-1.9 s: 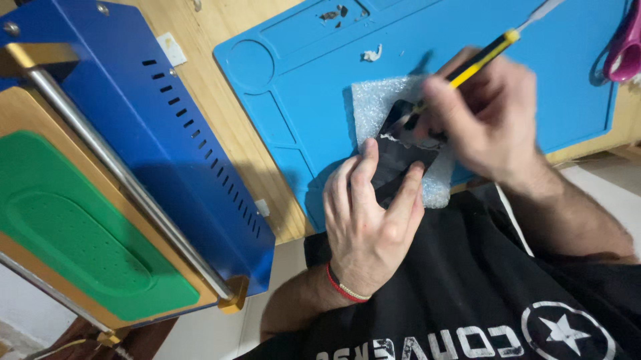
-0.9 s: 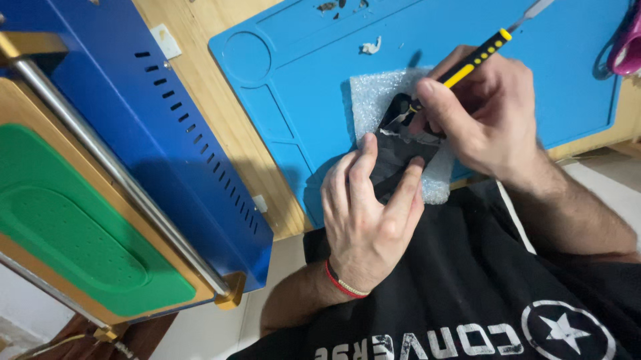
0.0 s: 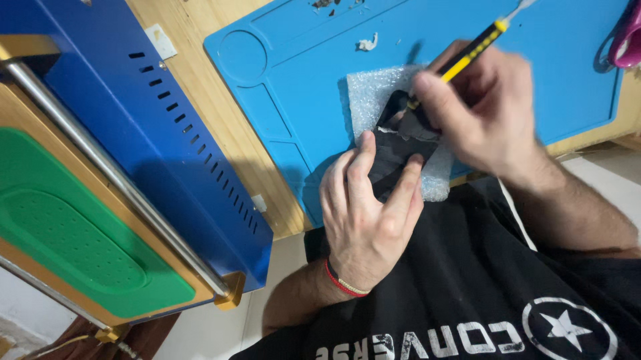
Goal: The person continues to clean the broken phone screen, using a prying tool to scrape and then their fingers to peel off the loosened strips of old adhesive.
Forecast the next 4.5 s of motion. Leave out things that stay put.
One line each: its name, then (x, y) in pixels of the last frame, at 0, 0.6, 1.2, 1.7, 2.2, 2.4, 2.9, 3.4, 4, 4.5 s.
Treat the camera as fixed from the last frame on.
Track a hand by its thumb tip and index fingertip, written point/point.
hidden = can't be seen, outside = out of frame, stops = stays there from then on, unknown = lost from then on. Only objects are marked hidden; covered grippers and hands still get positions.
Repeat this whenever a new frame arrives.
broken black phone screen: (399, 146) (398, 146) (397, 146) (399, 148) (403, 155) (407, 164) (409, 191) (411, 187) (388, 172) (393, 176)
yellow and black prying tool: (469, 55) (469, 57) (466, 60) (468, 63) (514, 53) (493, 70) stops
white strip of old adhesive: (390, 131) (390, 131) (390, 131) (390, 131) (390, 131) (390, 131) (383, 161) (391, 141) (397, 157) (409, 155)
left hand: (409, 170)/(416, 158) (409, 168)/(415, 157) (409, 171)/(416, 158) (411, 173)/(419, 159) (420, 190)/(426, 164) (414, 192)/(430, 177) (409, 230)/(430, 212) (349, 153)/(436, 94) (335, 151)/(410, 109) (328, 175)/(426, 110)
right hand: (417, 79)/(429, 96) (420, 78)/(430, 96) (416, 85)/(429, 98) (420, 86)/(433, 102) (501, 70)/(534, 100) (494, 113)/(518, 126) (421, 212)/(414, 206) (431, 169)/(402, 154) (406, 164)/(405, 145) (389, 175)/(390, 147)

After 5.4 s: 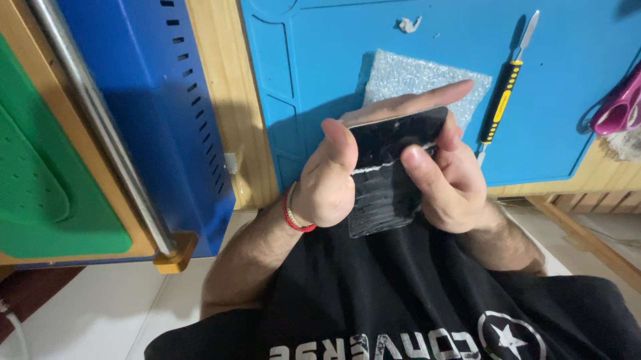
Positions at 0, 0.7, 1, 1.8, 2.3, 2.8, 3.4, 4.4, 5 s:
broken black phone screen: (389, 172) (392, 174) (393, 174) (390, 174) (387, 172) (397, 176) (399, 155) (399, 145) (398, 143)
white strip of old adhesive: (386, 165) (390, 167) (392, 168) (389, 168) (390, 154) (405, 161) (395, 141) (383, 133) (378, 127)
left hand: (341, 128)/(420, 106) (352, 140)/(405, 107) (342, 124)/(451, 106) (335, 129)/(386, 111) (339, 142)/(328, 94) (355, 104)/(467, 85) (372, 104)/(438, 162) (428, 150)/(424, 112) (431, 150)/(429, 129)
right hand: (414, 153)/(410, 143) (430, 162)/(418, 149) (436, 156)/(431, 154) (439, 158)/(426, 137) (454, 152)/(461, 145) (436, 139)/(437, 139) (444, 103)/(459, 108) (418, 145)/(426, 108) (469, 72)/(465, 84)

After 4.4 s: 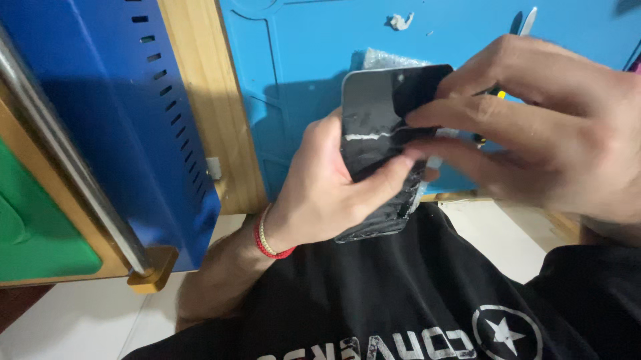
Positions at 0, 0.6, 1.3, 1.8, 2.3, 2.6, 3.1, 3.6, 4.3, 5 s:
broken black phone screen: (386, 153) (385, 150) (386, 156) (400, 159) (395, 170) (397, 168) (402, 166) stops
white strip of old adhesive: (371, 136) (366, 129) (363, 144) (380, 153) (384, 156) (386, 144) (392, 135) (388, 140) (386, 140) (390, 135)
left hand: (415, 159)/(411, 119) (419, 159)/(416, 136) (422, 169)/(435, 141) (433, 174)/(432, 146) (414, 177)/(426, 141) (418, 174)/(417, 170) (421, 171)/(413, 166) (427, 176)/(432, 183) (431, 183)/(454, 177) (425, 184)/(423, 185)
right hand: (405, 154)/(414, 116) (458, 77)/(454, 90) (448, 116)/(439, 113) (414, 135)/(409, 140) (415, 127)/(409, 136) (430, 102)/(419, 130) (433, 102)/(420, 126) (402, 133)/(387, 140) (386, 158)/(399, 150) (401, 105)/(407, 129)

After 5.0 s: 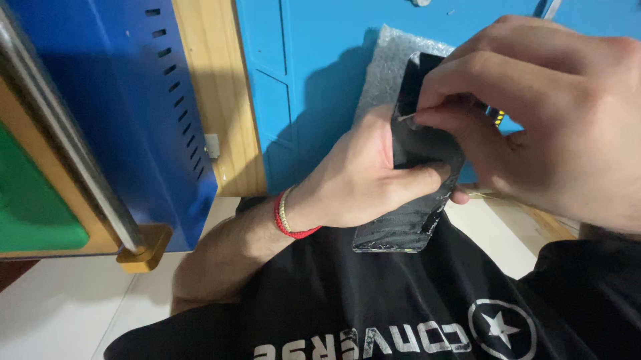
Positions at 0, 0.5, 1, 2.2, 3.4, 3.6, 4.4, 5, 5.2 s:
broken black phone screen: (419, 155) (426, 161) (419, 141) (398, 127) (374, 131) (374, 132) (382, 126) (395, 157) (401, 149)
white strip of old adhesive: (408, 117) (435, 109) (468, 99) outside outside outside outside outside outside
left hand: (441, 169)/(440, 170) (453, 173)/(477, 166) (454, 151)/(477, 129) (443, 144)/(459, 29) (362, 124)/(438, 16) (363, 129)/(443, 18) (292, 86)/(339, 15) (329, 74)/(456, 8) (351, 84)/(455, 75)

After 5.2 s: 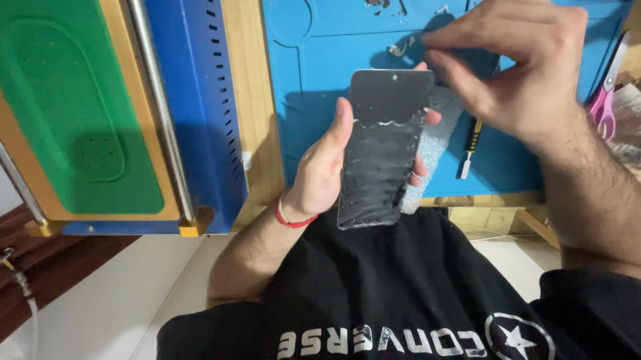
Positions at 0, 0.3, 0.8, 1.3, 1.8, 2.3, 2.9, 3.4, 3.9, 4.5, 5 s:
broken black phone screen: (383, 148) (387, 148) (411, 159) (413, 158) (410, 141) (409, 133) (401, 154) (403, 172) (401, 187) (399, 155) (392, 125)
left hand: (340, 100)/(421, 96) (347, 107)/(422, 102) (431, 177)/(453, 83) (427, 165)/(444, 141) (419, 145)/(411, 148) (414, 156)/(409, 148) (411, 153)/(372, 169) (420, 171)/(394, 179) (417, 186)/(425, 188) (404, 164)/(435, 154) (388, 132)/(437, 106)
right hand: (422, 45)/(432, 47) (437, 87)/(438, 75) (426, 118)/(420, 120) (472, 88)/(460, 93) (427, 115)/(430, 109) (420, 124)/(432, 119) (418, 127)/(436, 128) (429, 157)/(420, 153) (465, 132)/(442, 145) (474, 46)/(480, 44) (475, 65)/(454, 75)

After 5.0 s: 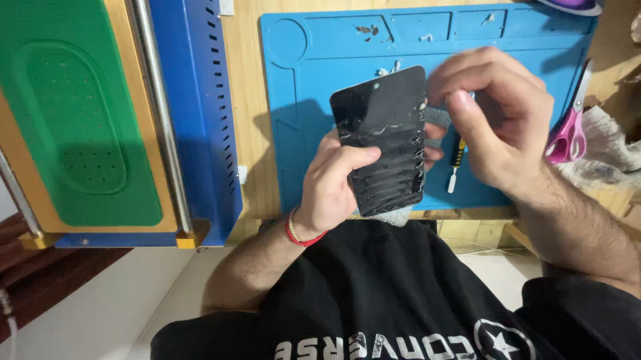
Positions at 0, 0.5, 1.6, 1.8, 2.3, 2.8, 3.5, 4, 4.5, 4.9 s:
broken black phone screen: (384, 142) (342, 137) (406, 122) (412, 135) (402, 136) (394, 140) stops
yellow and black prying tool: (460, 148) (460, 148) (509, 106) (507, 99) (464, 82) (544, 108) (473, 81) (466, 86) (473, 80) (466, 89)
left hand: (380, 149)/(424, 126) (305, 124)/(358, 98) (380, 104)/(373, 71) (402, 112)/(397, 80) (408, 174)/(380, 116) (410, 190)/(396, 150) (404, 185)/(403, 151) stops
right hand: (457, 90)/(439, 98) (476, 97)/(506, 109) (461, 145)/(491, 138) (435, 140)/(492, 126) (423, 129)/(465, 107) (593, 72)/(550, 87) (451, 90)/(437, 96) (437, 90)/(431, 101) (449, 85)/(438, 97) (436, 98)/(432, 104)

